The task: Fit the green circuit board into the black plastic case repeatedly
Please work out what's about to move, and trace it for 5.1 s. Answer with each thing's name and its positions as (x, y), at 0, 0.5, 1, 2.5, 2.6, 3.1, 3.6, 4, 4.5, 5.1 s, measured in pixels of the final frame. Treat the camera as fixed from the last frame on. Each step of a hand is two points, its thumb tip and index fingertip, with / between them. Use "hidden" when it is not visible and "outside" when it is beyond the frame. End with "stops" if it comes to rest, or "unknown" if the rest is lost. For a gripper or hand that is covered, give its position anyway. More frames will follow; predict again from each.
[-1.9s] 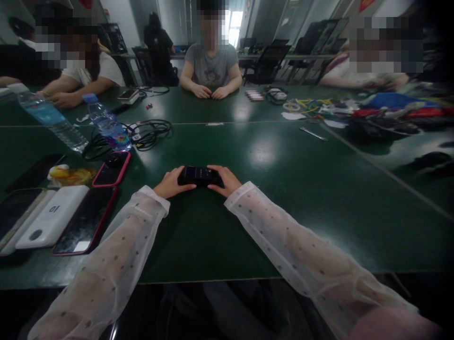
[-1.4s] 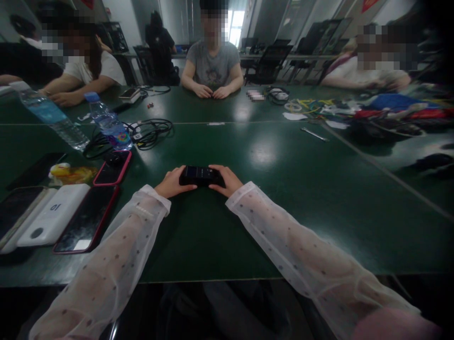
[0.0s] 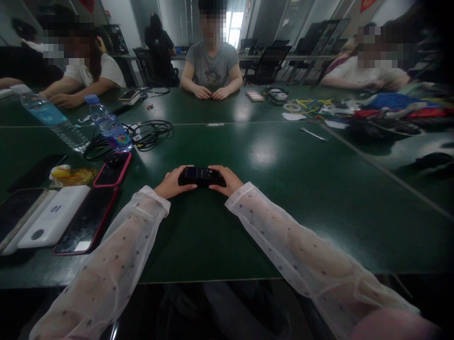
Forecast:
black plastic case: (201, 176) (201, 175) (205, 174) (228, 158) (228, 158) (228, 158) (217, 155) (202, 177) stops
right hand: (212, 186)/(207, 168) (212, 187)/(207, 168) (211, 183)/(212, 165) (232, 168)/(236, 153) (232, 168)/(236, 153) (232, 168)/(236, 153) (220, 169)/(227, 150) (211, 187)/(208, 168) stops

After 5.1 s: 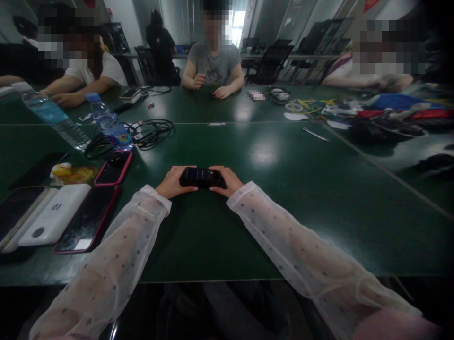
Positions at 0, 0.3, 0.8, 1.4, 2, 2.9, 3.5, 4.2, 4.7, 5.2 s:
black plastic case: (202, 177) (202, 177) (203, 175) (209, 171) (226, 159) stops
right hand: (212, 188)/(208, 169) (212, 188)/(208, 169) (212, 187)/(209, 167) (214, 181)/(215, 163) (229, 170)/(234, 156) stops

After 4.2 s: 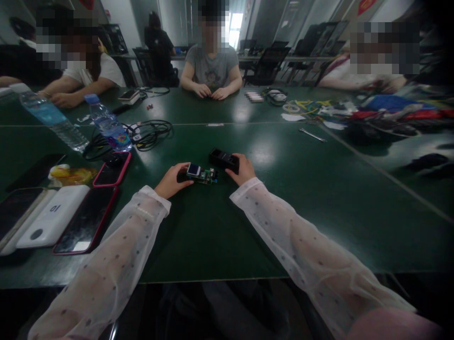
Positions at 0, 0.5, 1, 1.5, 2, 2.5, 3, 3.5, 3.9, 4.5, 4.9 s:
black plastic case: (224, 160) (224, 160) (224, 160) (224, 159) (205, 169) (201, 173) stops
right hand: (228, 171)/(232, 155) (228, 170)/(231, 155) (229, 170)/(232, 155) (229, 169)/(232, 153) (213, 178)/(215, 158) (212, 185)/(209, 165) stops

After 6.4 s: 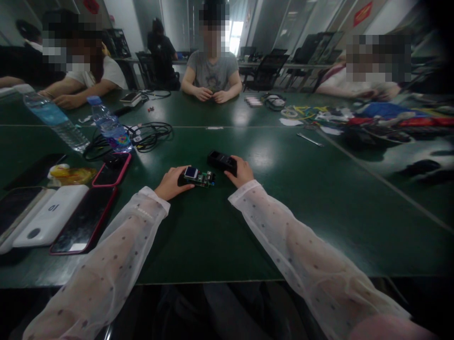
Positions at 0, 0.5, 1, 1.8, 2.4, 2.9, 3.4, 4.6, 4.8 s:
black plastic case: (222, 162) (223, 163) (202, 169) (199, 177) (201, 178) (223, 154) (224, 162) stops
right hand: (227, 172)/(230, 156) (227, 171)/(230, 156) (210, 180)/(212, 159) (209, 189)/(205, 169) (209, 188)/(207, 170) (224, 168)/(231, 151) (229, 171)/(233, 157) stops

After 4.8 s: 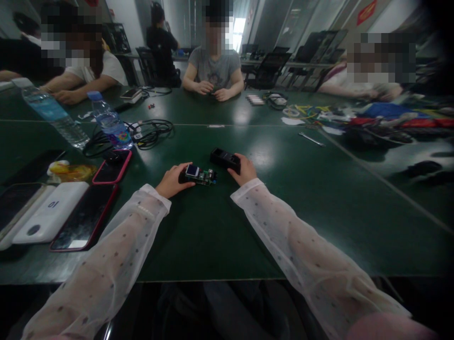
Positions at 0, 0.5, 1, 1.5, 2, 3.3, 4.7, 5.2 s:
black plastic case: (226, 160) (226, 160) (226, 160) (226, 160) (225, 160) (203, 171) (202, 176) (201, 176)
right hand: (230, 170)/(234, 154) (230, 170)/(234, 153) (230, 169)/(234, 153) (230, 169)/(233, 154) (230, 169)/(233, 154) (213, 181)/(213, 162) (212, 187)/(209, 168) (212, 187)/(209, 168)

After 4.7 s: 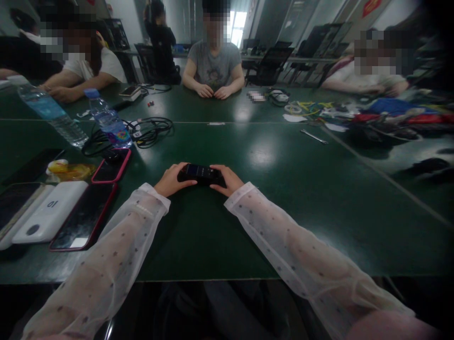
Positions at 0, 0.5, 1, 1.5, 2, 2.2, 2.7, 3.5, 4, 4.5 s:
black plastic case: (201, 175) (201, 174) (207, 165) (228, 156) (223, 161) (222, 160) (222, 161) (222, 160) (222, 160) (203, 173)
right hand: (212, 186)/(209, 167) (212, 186)/(209, 167) (213, 177)/(218, 159) (230, 167)/(236, 152) (228, 170)/(230, 154) (228, 170)/(231, 154) (228, 170)/(230, 154) (228, 170)/(230, 154) (227, 169)/(229, 153) (210, 183)/(209, 163)

